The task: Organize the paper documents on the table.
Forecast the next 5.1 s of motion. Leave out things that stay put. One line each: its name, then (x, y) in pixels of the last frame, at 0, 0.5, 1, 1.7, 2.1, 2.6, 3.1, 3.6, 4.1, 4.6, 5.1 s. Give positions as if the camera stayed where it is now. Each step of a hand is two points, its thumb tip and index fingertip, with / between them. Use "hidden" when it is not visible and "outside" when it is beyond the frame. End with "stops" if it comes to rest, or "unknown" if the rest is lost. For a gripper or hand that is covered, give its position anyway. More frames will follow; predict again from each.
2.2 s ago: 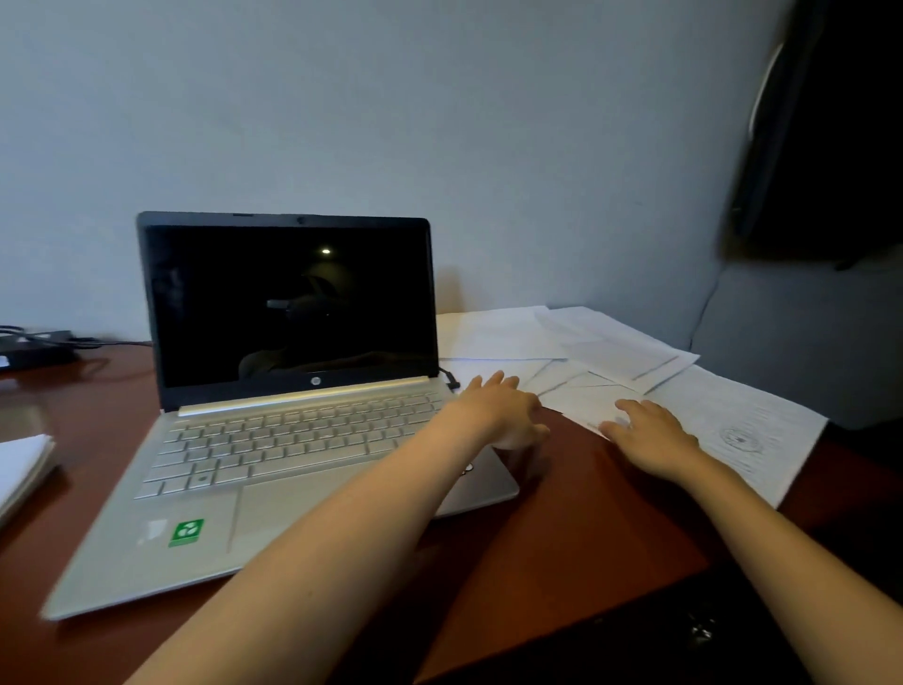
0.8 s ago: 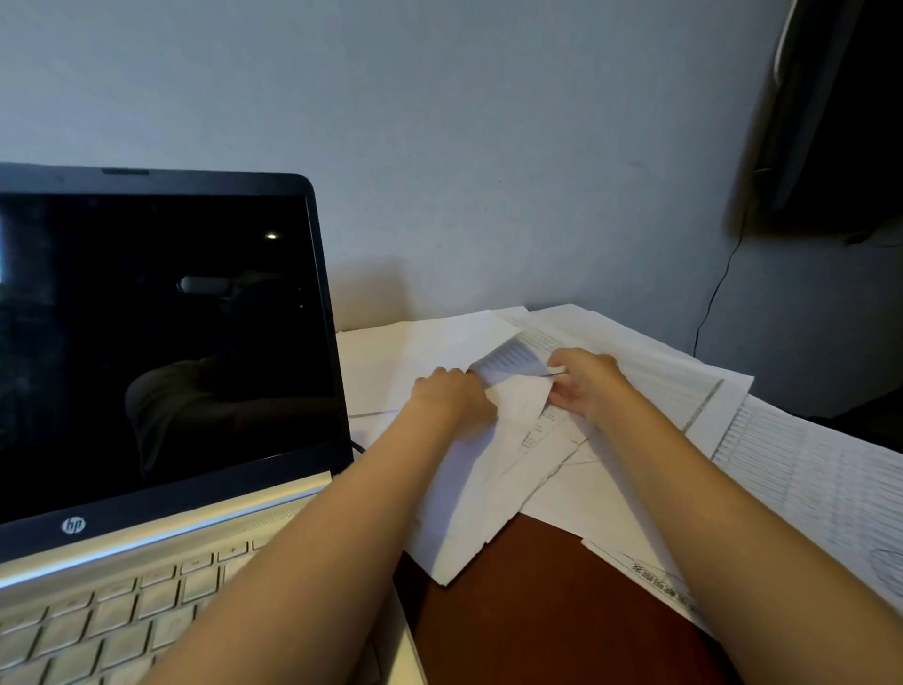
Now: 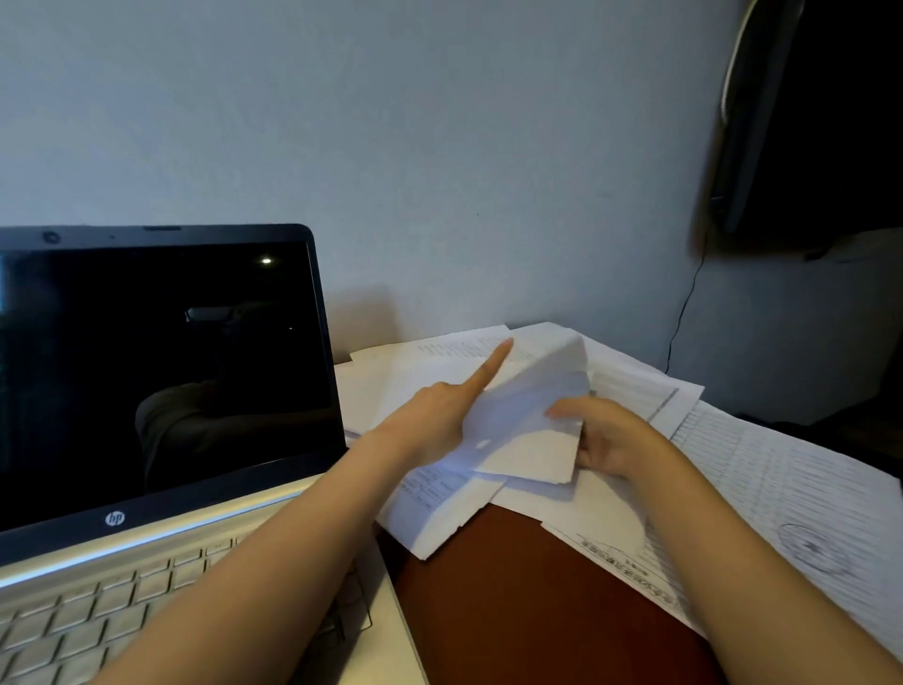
blank white paper sheets: (473, 405) (500, 420) (585, 361) (579, 357) (579, 361) (608, 368) (494, 354) (225, 380) outside outside outside
left hand: (453, 409)/(507, 336) (495, 465)/(541, 461) (448, 368)/(417, 337) (447, 309)/(438, 306) (450, 365)/(446, 347) (409, 364)/(406, 353) (425, 447)/(389, 441) (116, 562)/(99, 521) outside unknown
right hand: (543, 415)/(536, 406) (601, 438)/(599, 441) (705, 429)/(710, 427) (725, 370)/(727, 366) (708, 389)/(701, 387) (762, 445)/(746, 440) (674, 485)/(661, 459) (409, 540)/(395, 499) outside unknown

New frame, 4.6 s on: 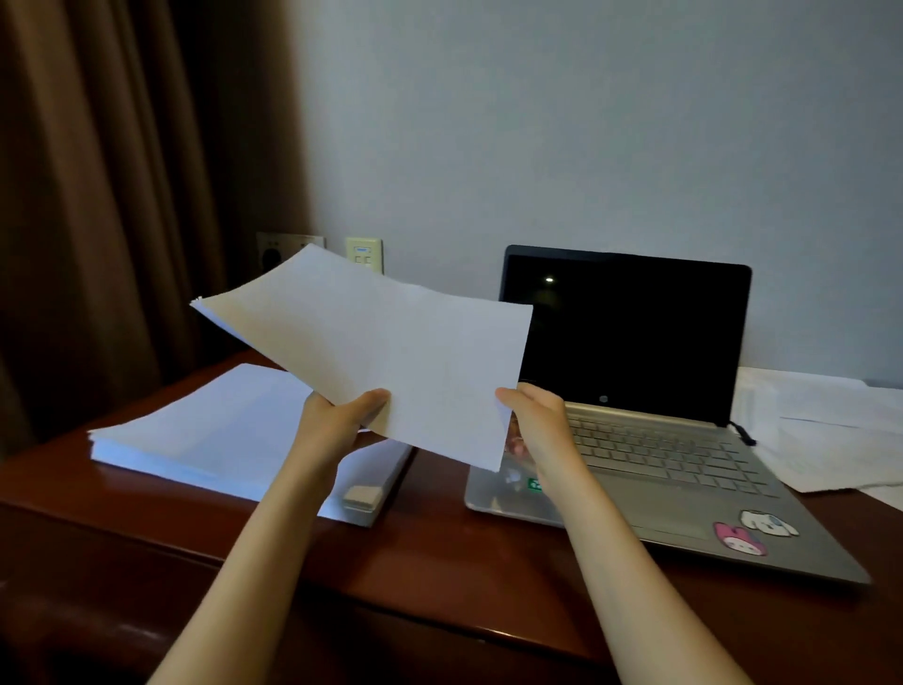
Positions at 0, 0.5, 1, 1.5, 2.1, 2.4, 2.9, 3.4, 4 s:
blank white paper sheets: (384, 350) (318, 384) (314, 412) (307, 421) (277, 420) (277, 420) (277, 420) (277, 420) hidden
sheets printed with dense tables: hidden hidden hidden hidden hidden hidden (888, 454) (888, 454) (873, 440)
left hand: (381, 391)/(368, 371) (278, 418)/(260, 397) (265, 438)/(224, 421) (261, 452)/(227, 383) (449, 421)/(449, 376) (535, 417)/(525, 373) (733, 453)/(714, 418) (825, 503)/(797, 471) (788, 448)/(760, 429)
right hand: (498, 394)/(493, 407) (404, 427)/(410, 450) (402, 441)/(410, 454) (404, 449)/(414, 459) (483, 414)/(481, 401) (576, 411)/(584, 380) (767, 461)/(783, 444) (878, 511)/(884, 498) (870, 474)/(857, 499)

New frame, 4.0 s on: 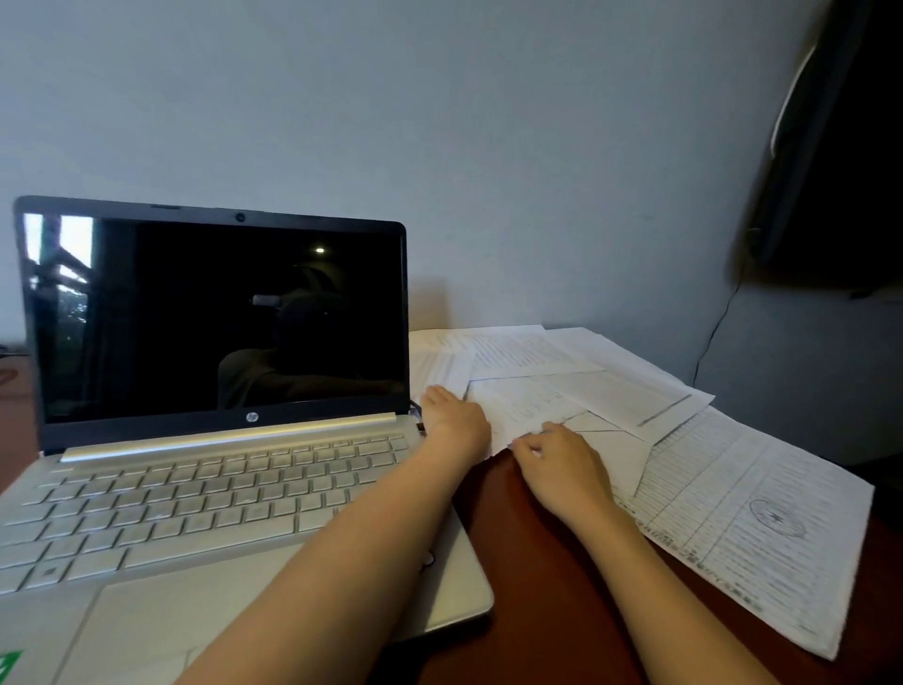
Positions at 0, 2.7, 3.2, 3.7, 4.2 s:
sheets printed with dense tables: (515, 403) (609, 376) (584, 378) (566, 374) (536, 365)
left hand: (466, 418)/(448, 400) (468, 390)/(468, 381) (500, 416)/(522, 414) (517, 392)/(543, 367) (499, 396)/(497, 390)
right hand: (520, 434)/(517, 460) (622, 408)/(618, 394) (609, 412)/(602, 411) (609, 407)/(598, 416) (645, 409)/(650, 417)

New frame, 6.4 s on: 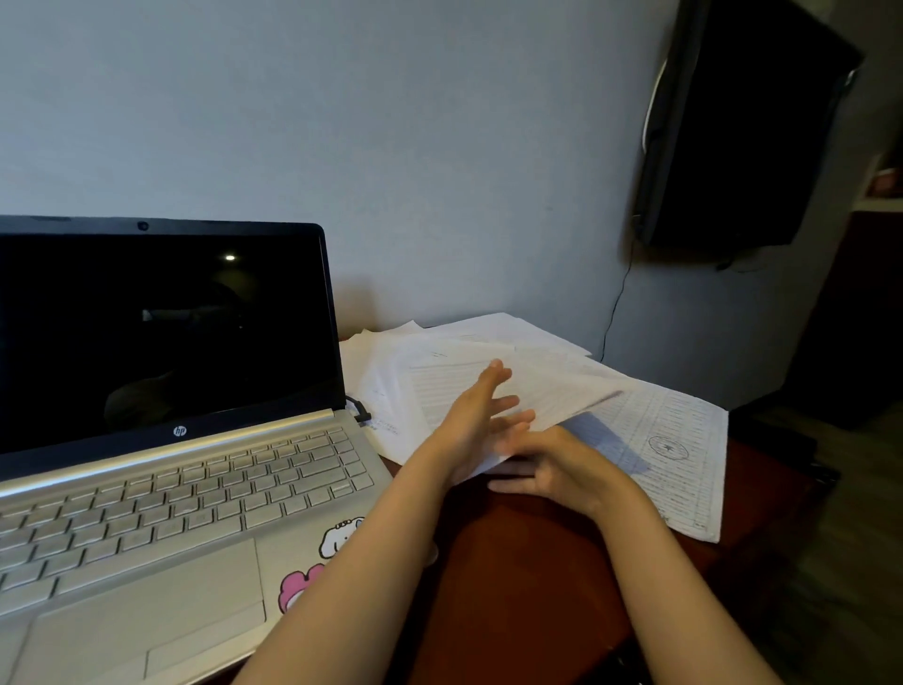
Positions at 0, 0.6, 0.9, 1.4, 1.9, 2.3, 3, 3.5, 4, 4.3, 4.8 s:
sheets printed with dense tables: (501, 395) (578, 394) (586, 360) (582, 365) (567, 371) (580, 364) (518, 335) (331, 277) (113, 321) outside outside
left hand: (504, 364)/(520, 373) (456, 359)/(404, 332) (460, 331)/(424, 306) (455, 311)/(437, 302) (455, 350)/(448, 338) (471, 379)/(457, 362) (361, 334)/(350, 320) (312, 355)/(299, 326) (117, 437)/(109, 360) outside outside
right hand: (485, 450)/(474, 424) (670, 415)/(673, 409) (702, 379)/(701, 366) (687, 361)/(700, 352) (673, 403)/(675, 391) (667, 417)/(677, 410) (649, 396)/(646, 383) (493, 377)/(490, 364) (342, 409)/(345, 393) (183, 439)/(186, 415) outside

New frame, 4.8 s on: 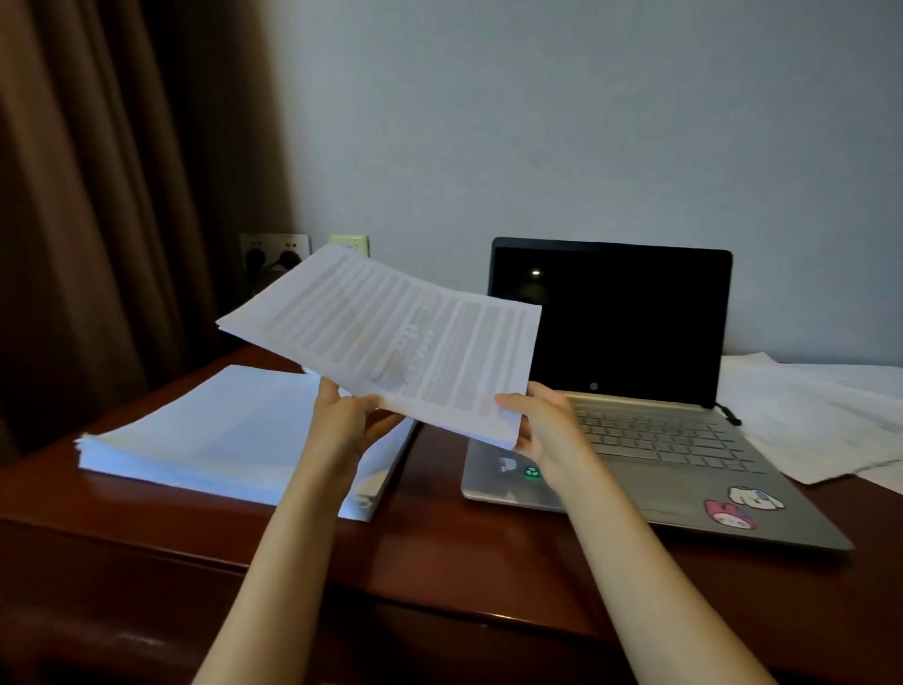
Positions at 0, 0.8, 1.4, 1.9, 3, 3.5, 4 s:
sheets printed with dense tables: (395, 339) (283, 418) (282, 423) (247, 424) (247, 424) (247, 424) hidden
handwritten form sheets: (804, 417) (804, 417) (804, 417) (804, 417) (804, 417) (804, 417) outside
left hand: (373, 405)/(357, 349) (235, 459)/(178, 429) (247, 471)/(196, 401) (435, 394)/(431, 343) (827, 454)/(795, 419) (860, 491)/(803, 457) (855, 478)/(827, 454)
right hand: (492, 400)/(492, 380) (383, 444)/(398, 429) (389, 449)/(400, 425) (477, 404)/(486, 366) (889, 477)/outside outside outside

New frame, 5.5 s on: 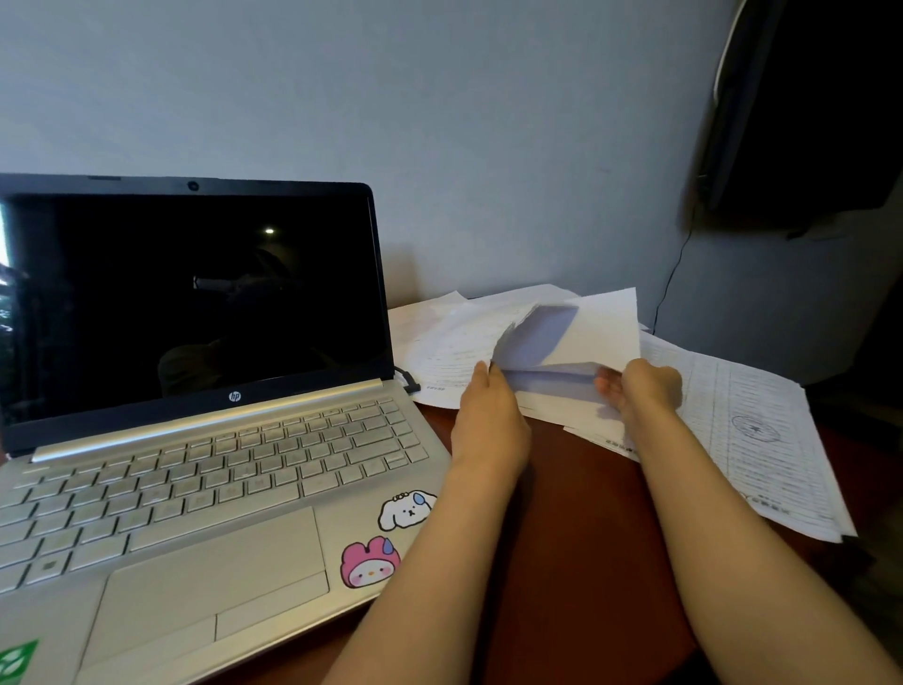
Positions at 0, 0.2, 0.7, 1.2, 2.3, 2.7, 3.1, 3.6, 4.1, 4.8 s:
handwritten form sheets: (515, 346) (512, 342) (512, 350) (512, 354) (556, 360) (547, 361) (580, 374) (589, 409) (594, 384) (616, 386)
left hand: (497, 409)/(492, 366) (498, 409)/(490, 361) (500, 416)/(492, 369) (501, 419)/(487, 373) (489, 393)/(514, 383) (482, 384)/(522, 373) (462, 379)/(469, 386) (467, 397)/(492, 407) (480, 364)/(431, 344) (500, 399)/(485, 397)
right hand: (633, 368)/(620, 363) (609, 371)/(589, 370) (567, 359)/(564, 358) (570, 356)/(575, 355) (643, 399)/(640, 400) (649, 399)/(639, 394) (677, 418)/(672, 421) (724, 385)/(694, 422) (734, 426)/(722, 416) (753, 426)/(754, 429)

